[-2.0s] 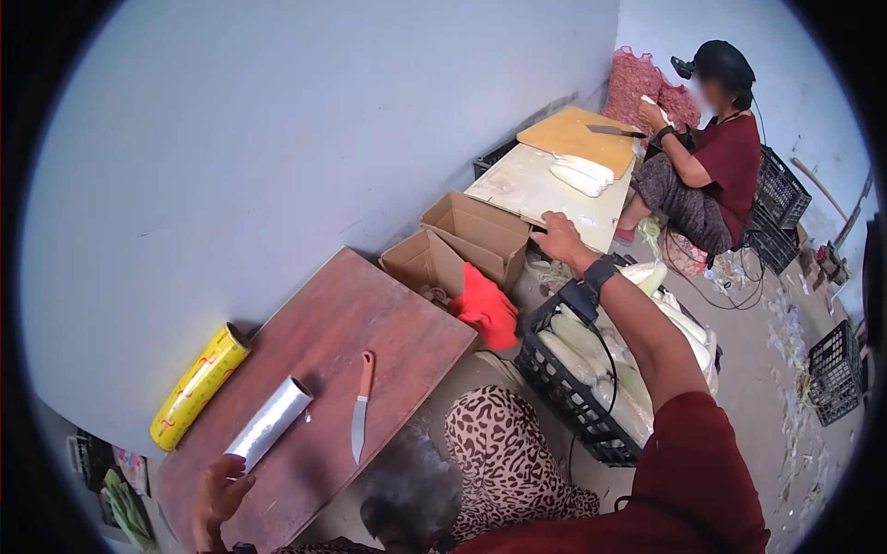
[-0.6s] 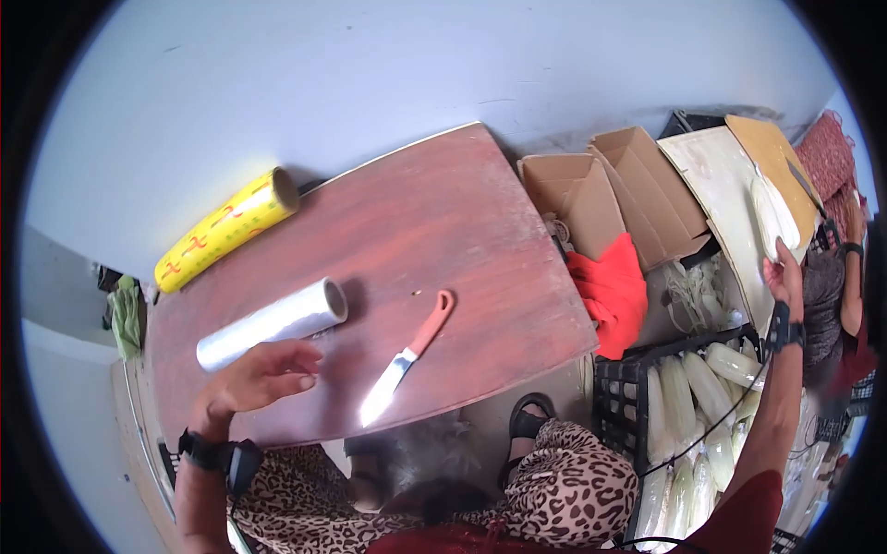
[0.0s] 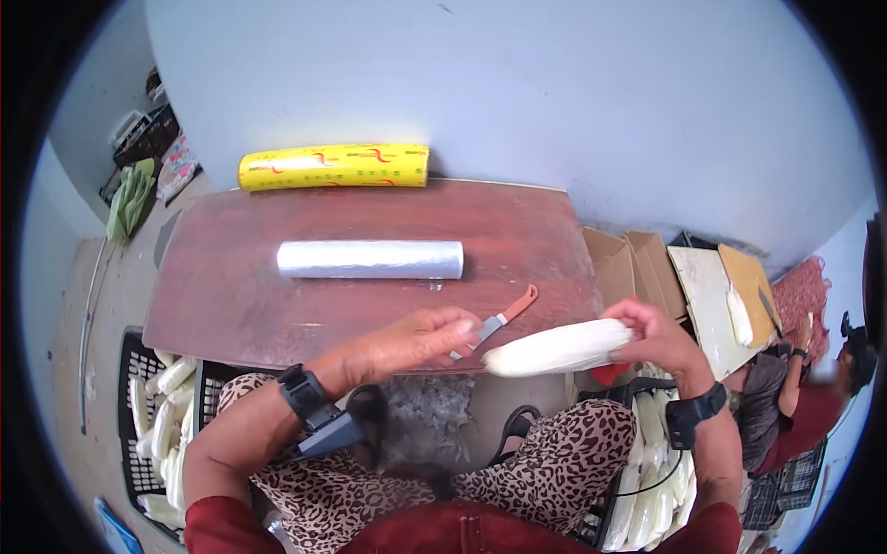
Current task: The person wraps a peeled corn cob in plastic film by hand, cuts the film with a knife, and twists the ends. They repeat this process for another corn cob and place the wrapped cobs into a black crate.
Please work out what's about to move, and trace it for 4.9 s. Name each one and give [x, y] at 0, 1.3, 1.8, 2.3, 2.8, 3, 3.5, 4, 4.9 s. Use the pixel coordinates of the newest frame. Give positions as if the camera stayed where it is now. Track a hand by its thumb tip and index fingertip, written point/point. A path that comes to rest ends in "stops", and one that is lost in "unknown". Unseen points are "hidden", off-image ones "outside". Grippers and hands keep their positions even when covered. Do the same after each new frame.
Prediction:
peeled white corn cob: [561, 348] [428, 261] [439, 251] [437, 246] [439, 245] [440, 235] [460, 223] [469, 237] [458, 217]
clear plastic film roll: [370, 259] [370, 259] [358, 248] [344, 244] [335, 241] [335, 241] [335, 241] [335, 241] [337, 232]
left hand: [472, 325]/[479, 331] [308, 310]/[293, 309] [301, 294]/[295, 294] [278, 249]/[297, 280] [297, 285]/[300, 289] [298, 290]/[300, 297] [297, 289]/[300, 299] [289, 265]/[292, 270] [286, 263]/[289, 269]
right hand: [612, 358]/[603, 324] [407, 279]/[412, 262] [423, 266]/[425, 247] [419, 259]/[424, 243] [421, 257]/[425, 240] [419, 242]/[426, 233] [439, 230]/[444, 219] [457, 250]/[451, 228] [441, 224]/[440, 216]

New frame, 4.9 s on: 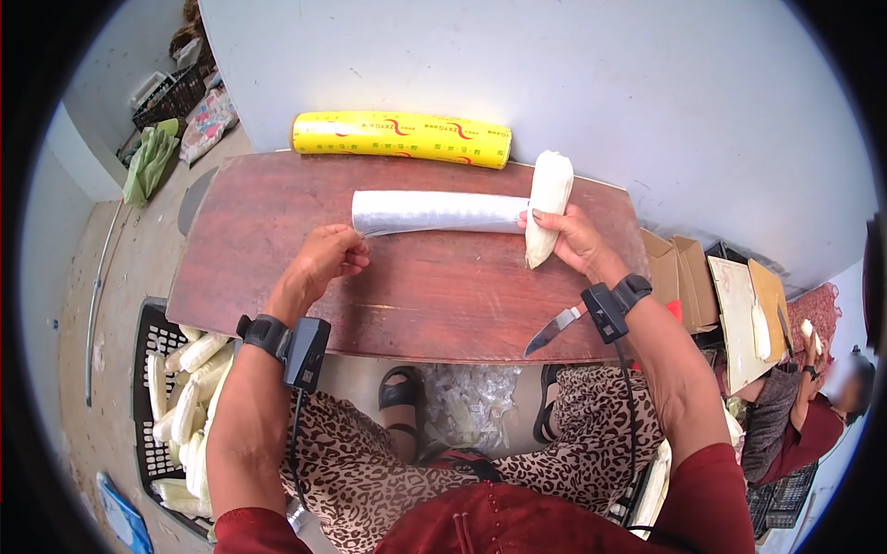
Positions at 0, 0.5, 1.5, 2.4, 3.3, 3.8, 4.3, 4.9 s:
peeled white corn cob: [547, 208] [572, 204] [597, 177] [669, 114] [683, 96] [726, 209] [626, 357] [562, 376]
clear plastic film roll: [442, 212] [444, 206] [447, 206] [469, 186] [455, 236] [489, 180] [483, 191] [483, 191]
left hand: [358, 237]/[361, 244] [358, 221]/[364, 223] [353, 170]/[361, 171] [368, 74]/[380, 76] [378, 40]/[387, 48] [371, 151]/[377, 173] [389, 372]/[392, 384] [403, 378]/[399, 386]
right hand: [535, 214]/[528, 204] [562, 206]/[554, 197] [590, 174]/[579, 166] [662, 104]/[650, 99] [671, 86]/[659, 76] [711, 216]/[698, 189] [608, 396]/[603, 361] [565, 410]/[566, 379]

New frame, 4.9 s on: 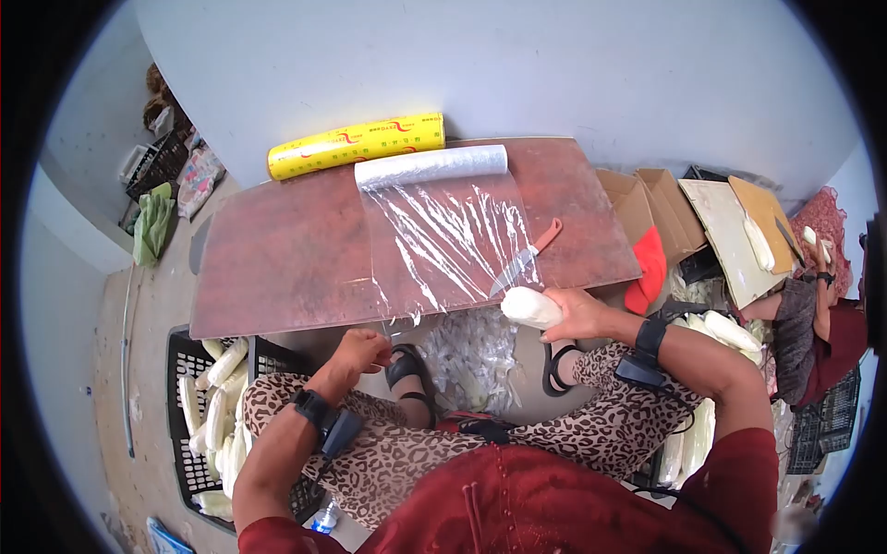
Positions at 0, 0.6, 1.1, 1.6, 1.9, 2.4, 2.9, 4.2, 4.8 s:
peeled white corn cob: [535, 309] [549, 367] [463, 326] [445, 290] [445, 294] [446, 284] [447, 286] [467, 281] [459, 285]
left hand: [390, 338]/[390, 348] [394, 345]/[395, 352] [395, 349]/[396, 356] [389, 358]/[392, 365] [374, 338]/[380, 345] [360, 302]/[367, 301] [353, 274]/[349, 263] [442, 299]/[440, 267] [436, 306]/[434, 274]
right hand: [545, 341]/[541, 312] [572, 377]/[554, 354] [491, 344]/[469, 310] [459, 309]/[448, 267] [464, 333]/[451, 274] [466, 301]/[455, 269] [465, 298]/[453, 273] [522, 274]/[525, 265] [541, 237]/[542, 234]

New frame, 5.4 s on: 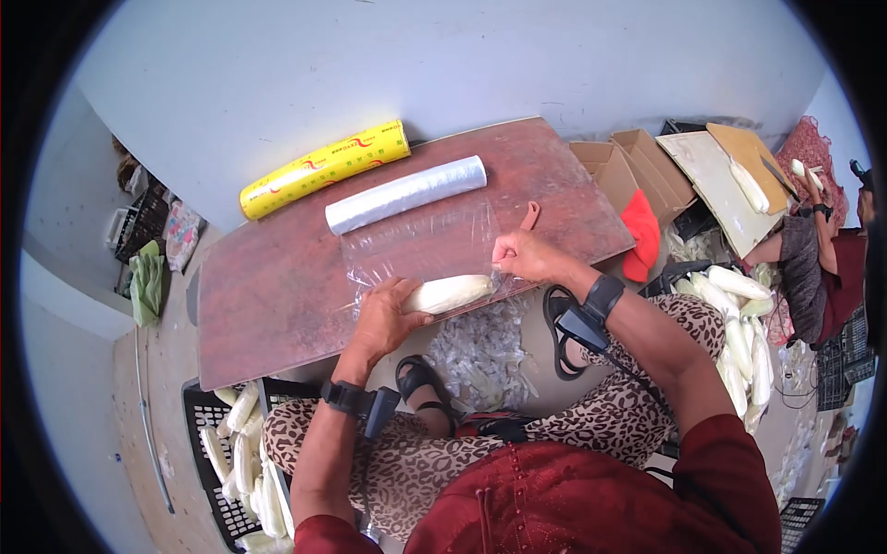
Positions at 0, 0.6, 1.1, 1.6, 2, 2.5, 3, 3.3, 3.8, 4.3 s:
peeled white corn cob: [446, 294] [441, 294] [426, 297] [423, 294] [424, 294] [422, 293] [428, 293] [423, 292] [424, 287] [443, 272]
left hand: [428, 321]/[422, 287] [427, 318]/[422, 290] [382, 311]/[376, 310] [356, 317]/[347, 279] [354, 325]/[352, 320] [413, 296]/[399, 265] [419, 322]/[400, 284] [410, 321]/[388, 297] [349, 287]/[355, 271] [435, 303]/[422, 262]
right hand: [497, 267]/[499, 265] [450, 301]/[442, 276] [458, 309]/[436, 278] [458, 304]/[438, 275] [458, 304]/[438, 276] [456, 301]/[438, 278] [458, 301]/[443, 278] [460, 301]/[442, 277] [456, 294]/[440, 272] [501, 271]/[491, 248]

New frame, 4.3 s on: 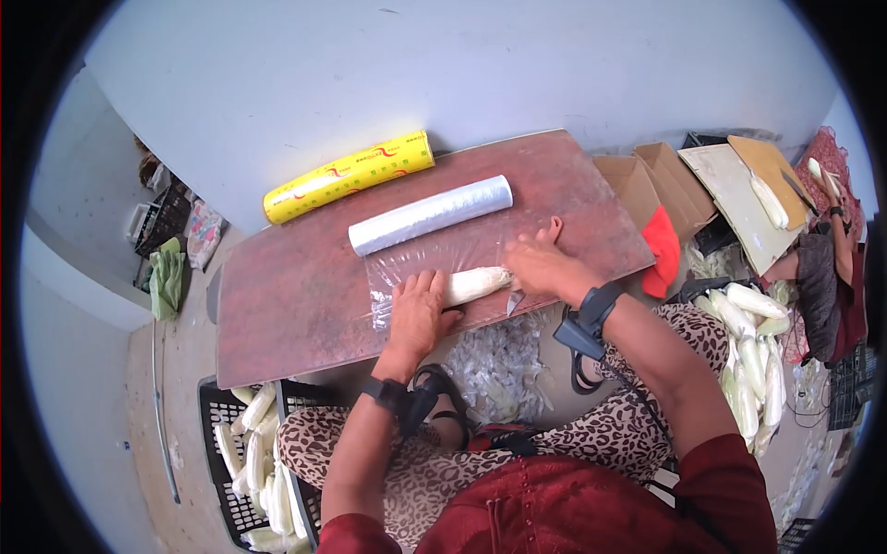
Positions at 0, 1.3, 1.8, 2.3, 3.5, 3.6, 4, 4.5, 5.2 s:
peeled white corn cob: [464, 285] [442, 291] [452, 281] [461, 282] [458, 290] stops
orange-handled knife: [534, 263] [534, 263] [534, 263] [534, 263] [562, 254] [559, 236] [439, 255] [414, 273] [406, 270]
left hand: [455, 315]/[444, 275] [381, 316]/[380, 285] [457, 307]/[435, 270] [456, 305]/[436, 274] [451, 309]/[430, 277] [452, 312]/[432, 277] [448, 309]/[432, 277] stops
right hand: [522, 286]/[512, 263] [472, 298]/[463, 279] [481, 296]/[474, 269] [569, 242]/[553, 236] [577, 241]/[569, 236] [572, 236]/[565, 230] [466, 253]/[459, 248] [439, 267]/[435, 265] [426, 264]/[427, 263]

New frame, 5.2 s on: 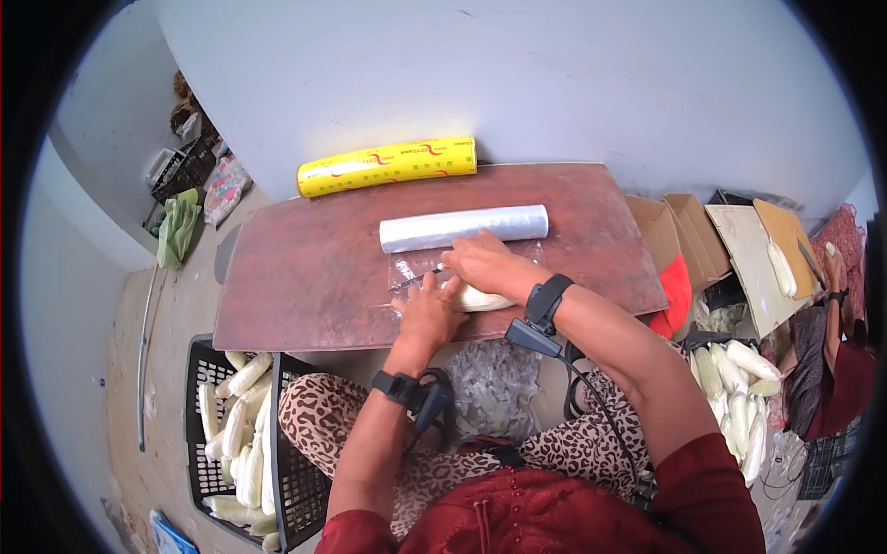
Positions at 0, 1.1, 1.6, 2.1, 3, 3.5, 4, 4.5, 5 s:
peeled white corn cob: [474, 298] [480, 296] [484, 296] [485, 294] [486, 307] [478, 298] [486, 373] [476, 310] [481, 331]
orange-handled knife: [437, 269] [577, 265] [610, 252] [600, 266] [609, 262] stops
left hand: [463, 318]/[460, 281] [461, 320]/[461, 281] [473, 317]/[468, 276] [479, 315]/[474, 279] [483, 323]/[473, 296] [486, 328]/[473, 289] [492, 397]/[492, 375] [464, 291]/[507, 297] [479, 340]/[505, 323]
right hand: [455, 268]/[456, 266] [593, 268]/[579, 262] [619, 262]/[612, 254] [609, 270]/[610, 265] [497, 235]/[487, 211] [496, 234]/[486, 210] [508, 225]/[499, 196] [544, 226]/[518, 212] [618, 162]/[609, 158]

